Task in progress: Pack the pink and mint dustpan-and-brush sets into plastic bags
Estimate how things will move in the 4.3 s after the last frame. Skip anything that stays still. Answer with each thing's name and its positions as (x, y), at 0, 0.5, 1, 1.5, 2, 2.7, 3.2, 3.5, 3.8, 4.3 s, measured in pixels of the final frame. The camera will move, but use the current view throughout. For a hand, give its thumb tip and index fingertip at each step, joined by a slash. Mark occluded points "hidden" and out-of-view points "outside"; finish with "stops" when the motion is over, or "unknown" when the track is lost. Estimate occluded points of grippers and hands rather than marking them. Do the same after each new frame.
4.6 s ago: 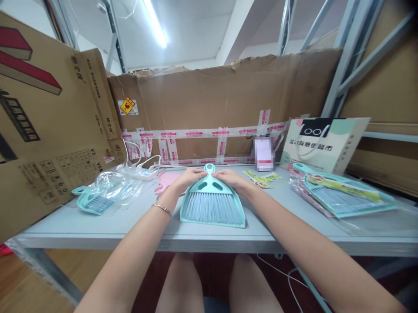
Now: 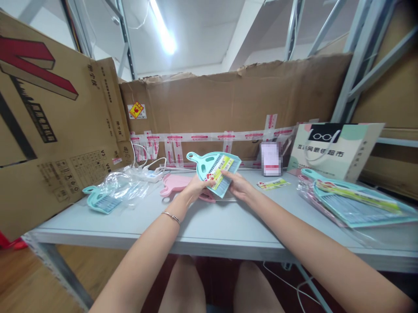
mint dustpan-and-brush set: (216, 171) (224, 168) (215, 172) (218, 177) (221, 177) (222, 169) (227, 164) (222, 168) (215, 169) (218, 167)
yellow-green label card: (219, 170) (228, 169) (222, 172) (223, 175) (223, 174) (230, 167) (231, 168) (225, 168) (215, 167) (218, 166)
clear plastic bag: (132, 185) (121, 183) (153, 172) (189, 168) (207, 164) (218, 159) (220, 157) (219, 161) (214, 166) (219, 167)
left hand: (221, 184)/(217, 177) (149, 178)/(143, 168) (160, 162)/(162, 166) (181, 163)/(184, 165) (212, 173)/(212, 171) (221, 181)/(226, 175) (214, 168)/(210, 168) (218, 175)/(215, 175) (205, 170)/(204, 174) (214, 178)/(209, 172)
right hand: (221, 170)/(221, 168) (226, 171)/(227, 166) (222, 173)/(218, 168) (224, 175)/(222, 171) (224, 175)/(223, 171) (225, 172)/(226, 165) (228, 168)/(231, 164) (225, 169)/(226, 169) (233, 166)/(232, 168) (231, 174)/(234, 170)

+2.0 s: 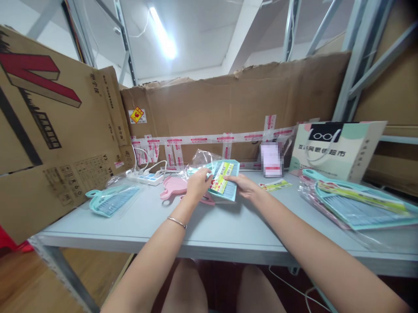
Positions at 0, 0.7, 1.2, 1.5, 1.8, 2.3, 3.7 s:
mint dustpan-and-brush set: (220, 179) (222, 171) (226, 166) (221, 171) (214, 171) (218, 170) (210, 163)
yellow-green label card: (222, 177) (229, 169) (230, 170) (224, 171) (214, 170) (217, 169) (211, 163)
clear plastic bag: (205, 167) (216, 162) (218, 160) (217, 164) (212, 169) (217, 170) (210, 163)
left hand: (211, 176)/(211, 174) (220, 183)/(225, 178) (212, 170)/(209, 171) (217, 178)/(215, 177) (204, 173)/(204, 177) (213, 180)/(208, 175) (199, 168)/(199, 170)
right hand: (223, 178)/(222, 173) (224, 175)/(225, 168) (227, 170)/(230, 167) (224, 172)/(226, 171) (232, 168)/(231, 170) (231, 176)/(233, 173) (224, 181)/(228, 170)

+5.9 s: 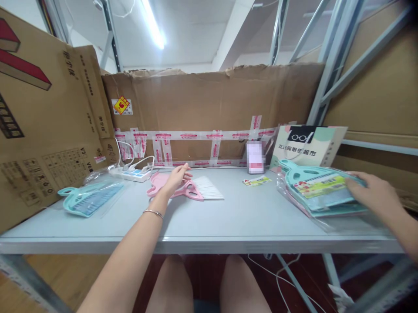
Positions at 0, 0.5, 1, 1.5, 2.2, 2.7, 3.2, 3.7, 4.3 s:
mint dustpan-and-brush set: (319, 188) (301, 184) (297, 181) stops
yellow-green label card: (321, 184) (303, 185) stops
clear plastic bag: (319, 188) (301, 184) (297, 181) stops
pink dustpan: (160, 182) (160, 182) (160, 182) (158, 183) (221, 172) (207, 183) (206, 193) (201, 184) (193, 193)
pink brush with white bristles: (198, 190) (198, 190) (198, 190) (198, 190) (198, 190) hidden hidden hidden (211, 189)
left hand: (189, 164)/(191, 171) (193, 166)/(194, 172) (171, 160)/(175, 162) (186, 183)/(180, 185) (201, 180)/(210, 184) (193, 162)/(195, 166) (199, 169)/(201, 174) (191, 161)/(193, 166) (197, 167)/(200, 176)
right hand: (346, 181)/(343, 178) (320, 184)/(324, 179) (326, 178)/(327, 174) (352, 174)/(344, 165) (234, 161)/(234, 163) (221, 177)/(219, 173) unknown

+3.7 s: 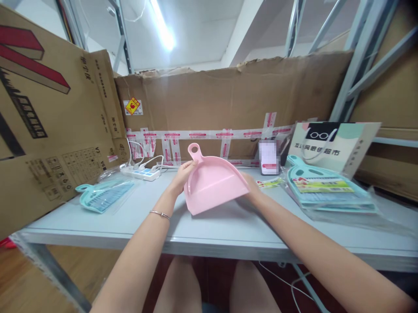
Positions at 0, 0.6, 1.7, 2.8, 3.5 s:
pink dustpan: (214, 183) (205, 193) (226, 206) (221, 211) (222, 211)
pink brush with white bristles: hidden (222, 189) (223, 202) (221, 206) (221, 205)
left hand: (200, 160)/(203, 165) (206, 166)/(209, 175) (223, 183)/(221, 189) (221, 181)/(210, 191) (222, 182)/(208, 190)
right hand: (227, 174)/(228, 172) (230, 172)/(232, 177) (220, 180)/(219, 182) (218, 184)/(220, 187) (218, 185)/(219, 187)

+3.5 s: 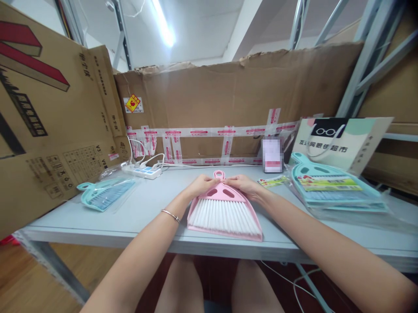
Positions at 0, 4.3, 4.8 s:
pink dustpan: (224, 210) (223, 171) (223, 170)
pink brush with white bristles: (223, 204) (221, 170) (221, 169)
yellow-green label card: (274, 181) (228, 173) (228, 172)
clear plastic bag: (113, 185) (110, 177) (109, 179)
left hand: (224, 180)/(209, 188) (141, 178)/(138, 176) (139, 178)/(134, 177)
right hand: (220, 183)/(221, 185) (227, 171)/(226, 166) (228, 170)/(227, 165)

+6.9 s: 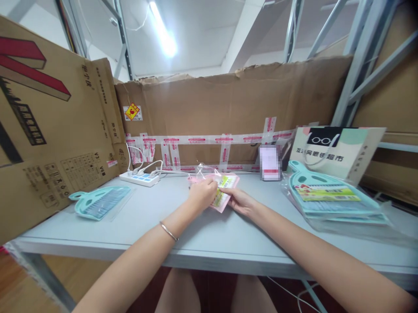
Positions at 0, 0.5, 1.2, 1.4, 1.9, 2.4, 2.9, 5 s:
pink dustpan: (219, 190) (223, 178) (214, 187) (215, 191) (213, 183) (214, 171) (216, 177) (258, 158)
pink brush with white bristles: (219, 190) (222, 176) (214, 186) (215, 189) (213, 182) (214, 170) (216, 176) (257, 158)
yellow-green label card: (223, 189) (225, 182) (209, 183) (208, 184) (211, 177) (211, 168) (214, 180) hidden
clear plastic bag: (206, 179) (212, 173) (213, 184) (214, 188) (213, 181) (214, 170) (216, 175) hidden
left hand: (216, 187)/(216, 189) (209, 177)/(209, 178) (204, 188)/(204, 188) (202, 184)/(202, 188) (201, 185)/(199, 188) (200, 181)/(201, 177) (200, 195)/(202, 176) (132, 166)/(96, 176)
right hand: (219, 189)/(219, 183) (224, 183)/(225, 177) (227, 183)/(227, 183) (227, 189)/(223, 187) (228, 190)/(228, 188) (231, 178)/(227, 176) (228, 197)/(223, 189) (261, 167)/(268, 162)

